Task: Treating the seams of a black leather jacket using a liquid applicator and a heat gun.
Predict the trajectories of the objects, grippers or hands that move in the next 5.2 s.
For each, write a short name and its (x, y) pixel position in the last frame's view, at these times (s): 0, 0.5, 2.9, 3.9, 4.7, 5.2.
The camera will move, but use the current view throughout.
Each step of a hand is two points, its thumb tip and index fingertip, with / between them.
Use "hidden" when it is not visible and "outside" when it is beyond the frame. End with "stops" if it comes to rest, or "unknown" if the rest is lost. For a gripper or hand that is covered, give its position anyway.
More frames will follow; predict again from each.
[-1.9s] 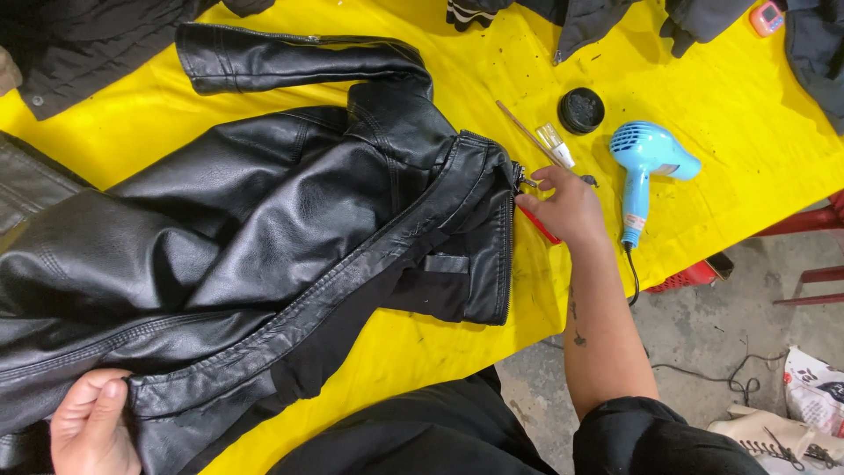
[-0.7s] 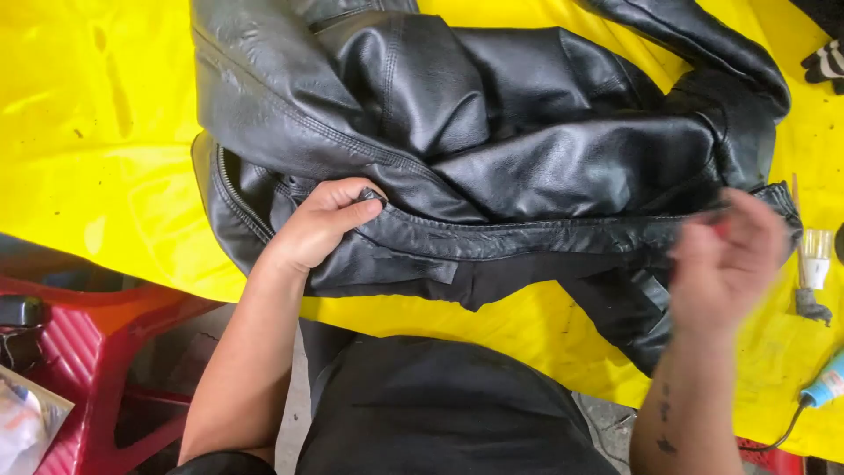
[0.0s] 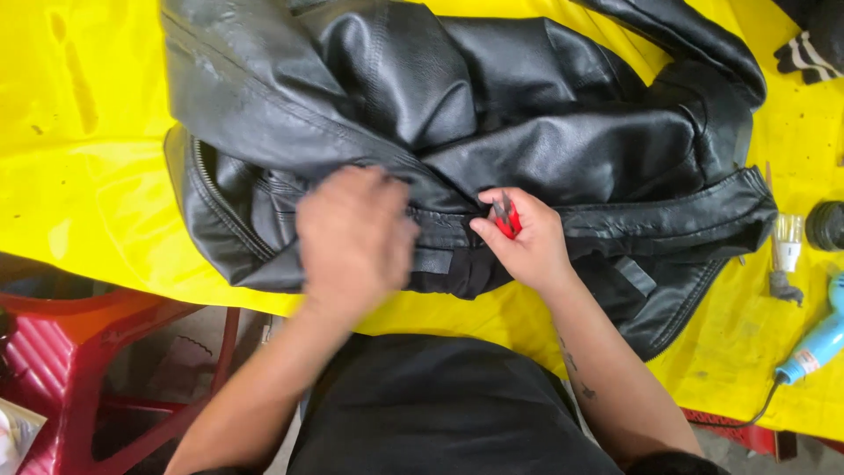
black leather jacket: (462, 145) (460, 150) (459, 164) (457, 169) (454, 171) (461, 157)
red thread snips: (505, 218) (511, 214) (520, 307) stops
light blue hair dryer: (820, 338) (820, 338) (802, 351) (412, 315) (526, 271) (534, 277)
left hand: (412, 221)/(407, 194) (398, 293)/(366, 220) (368, 199)/(372, 202) (368, 209)/(364, 215) (356, 192)/(323, 218) (356, 185)/(324, 215)
right hand: (477, 222)/(482, 202) (484, 219)/(487, 201) (821, 270)/(780, 267) (480, 367)/(483, 333) (545, 318)/(554, 302) (545, 331)/(549, 306)

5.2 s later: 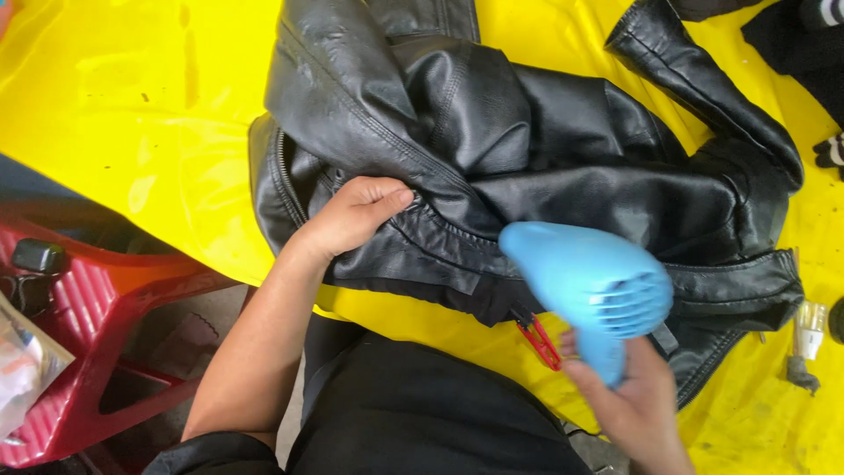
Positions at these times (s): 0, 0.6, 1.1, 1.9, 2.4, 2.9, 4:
black leather jacket: (514, 185) (515, 183) (509, 176) (504, 167) (507, 162) (514, 168) (517, 179)
light blue hair dryer: (591, 286) (562, 287) (500, 282) (673, 305) (601, 299) (530, 292) (816, 408)
left hand: (415, 193)/(381, 214) (411, 193)/(409, 218) (410, 192)/(408, 217) (410, 199)/(406, 208) (411, 198)/(410, 207) (412, 199)/(405, 209) (418, 200)/(407, 216)
right hand: (567, 360)/(573, 339) (550, 362)/(550, 339) (503, 363)/(516, 335) (641, 376)/(644, 363) (593, 371)/(599, 368) (536, 367)/(552, 340) outside/(831, 362)

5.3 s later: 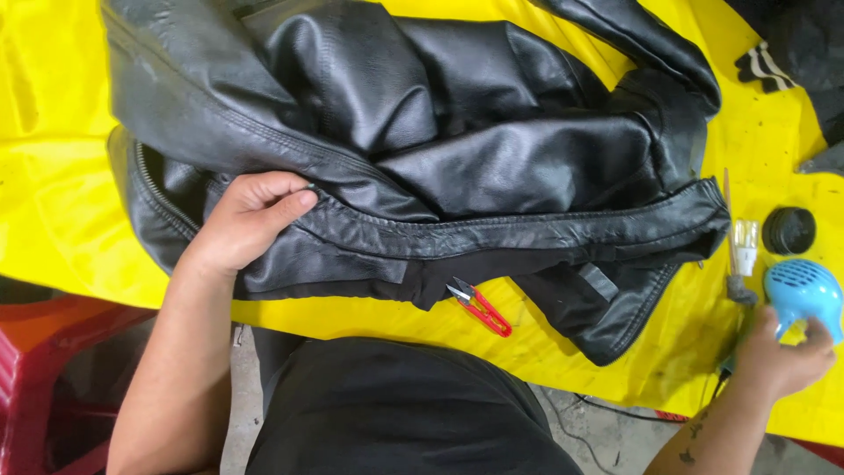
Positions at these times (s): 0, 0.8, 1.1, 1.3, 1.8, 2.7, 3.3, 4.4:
red thread snips: (480, 307) (481, 303) (505, 314) (518, 304) (507, 318) stops
cloth-tipped applicator stick: (732, 240) (732, 240) (732, 240) (732, 240) (751, 233) outside (743, 226) (703, 276)
small clear spray bottle: (745, 248) (745, 248) (745, 248) (745, 248) (745, 248) (786, 243) (741, 252) (741, 252)
left hand: (315, 197)/(317, 209) (327, 210)/(323, 205) (332, 218)/(323, 200) (331, 215)/(323, 196) (323, 211)/(310, 198) (318, 206)/(312, 201) (414, 292)/(417, 244) (291, 257)/(274, 231)
right hand: (771, 309)/(812, 322) (466, 330)/(484, 288) (489, 316)/(491, 303) (494, 295)/(499, 279) (770, 253)/(773, 245) (793, 263)/(794, 276) (709, 239)/(718, 240) (708, 266)/(723, 263)

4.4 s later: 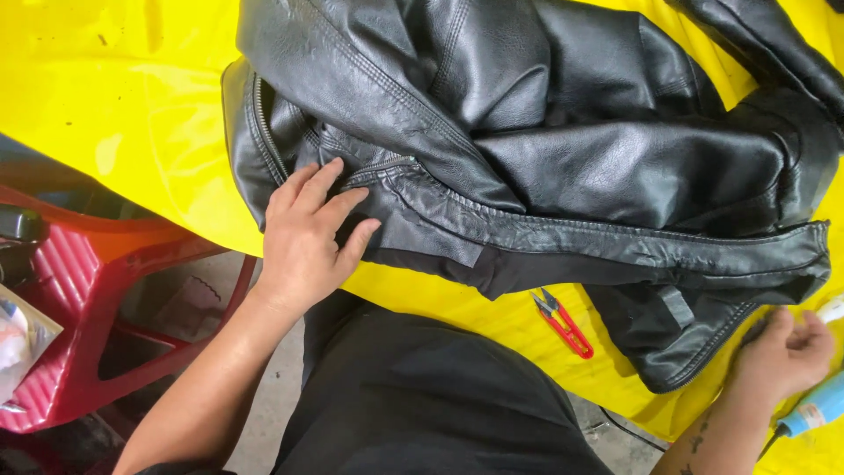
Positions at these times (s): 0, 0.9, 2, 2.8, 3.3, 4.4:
red thread snips: (563, 323) (565, 319) (631, 335) (623, 241) (637, 236) (631, 235)
cloth-tipped applicator stick: (778, 323) (799, 310) stops
left hand: (376, 218)/(364, 190) (441, 280)/(437, 249) (489, 286)/(484, 283) (492, 293)/(507, 250) (512, 325)/(512, 261) (485, 279)/(481, 247)
right hand: (786, 314)/(804, 315) (541, 318)/(561, 299) (649, 325)/(636, 301) (613, 221)/(616, 201) (642, 218)/(628, 199) (626, 216)/(620, 197)

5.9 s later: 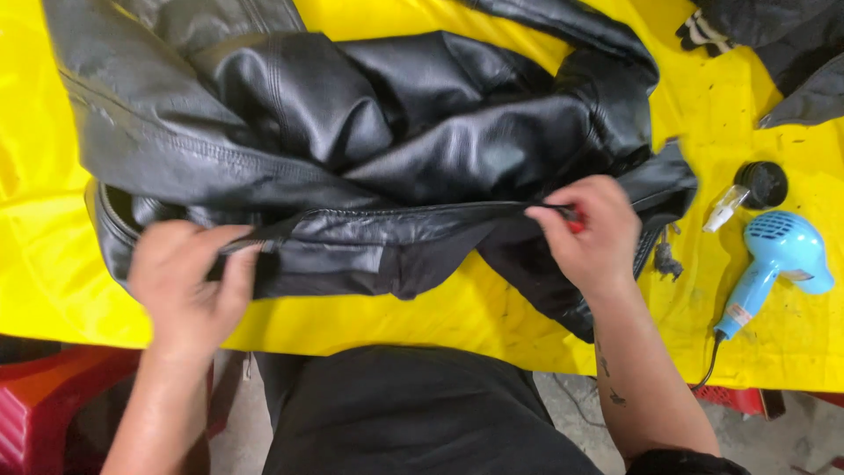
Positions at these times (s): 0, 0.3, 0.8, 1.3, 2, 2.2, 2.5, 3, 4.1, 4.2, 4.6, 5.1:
black leather jacket: (382, 152) (379, 179) (383, 196) (383, 195) (363, 146) (380, 187) (385, 199) stops
red thread snips: (571, 218) (542, 288) (537, 289) (538, 291) (549, 296) (551, 297) (520, 312) (428, 273) stops
left hand: (248, 243)/(246, 232) (252, 302)/(264, 309) (276, 371)/(254, 343) (298, 389)/(316, 403) (276, 248)/(250, 227) (293, 338)/(289, 306) (292, 352)/(296, 321) (307, 347)/(305, 324) (328, 369)/(333, 359) (325, 372)/(330, 361) (296, 354)/(314, 364) (303, 340)/(317, 310)
right hand: (529, 205)/(551, 207) (529, 272)/(530, 276) (526, 277)/(524, 274) (523, 274)/(530, 260) (616, 236)/(592, 219) (514, 293)/(526, 274) (477, 320)/(491, 293) (396, 268)/(401, 263) stops

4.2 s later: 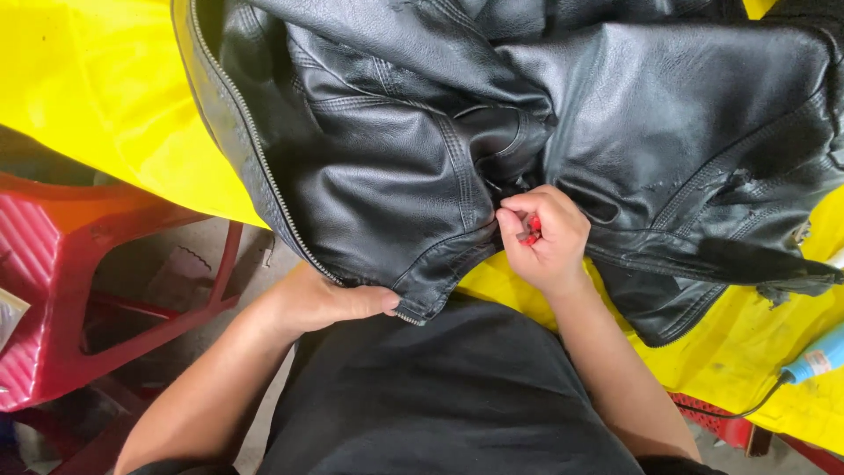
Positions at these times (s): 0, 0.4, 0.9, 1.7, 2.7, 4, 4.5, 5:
black leather jacket: (514, 132) (514, 130) (513, 132) (505, 125) (552, 78) (521, 67) (535, 64) (546, 68)
red thread snips: (530, 231) (527, 230) (527, 230) (609, 291) (717, 170) (688, 176) (695, 181) (760, 183)
left hand: (397, 302)/(405, 292) (373, 273)/(389, 290) (373, 258)/(395, 230) (331, 248)/(243, 179) (362, 60)/outside (519, 176)/(529, 163) (514, 168)/(524, 166) (560, 176)/(539, 166)
right hand: (502, 205)/(504, 204) (499, 208)/(502, 207) (498, 206)/(501, 206) (556, 287)/(583, 258) (675, 156)/(688, 152) (664, 147)/(675, 147) (670, 145)/(677, 149) (764, 151)/(742, 149)

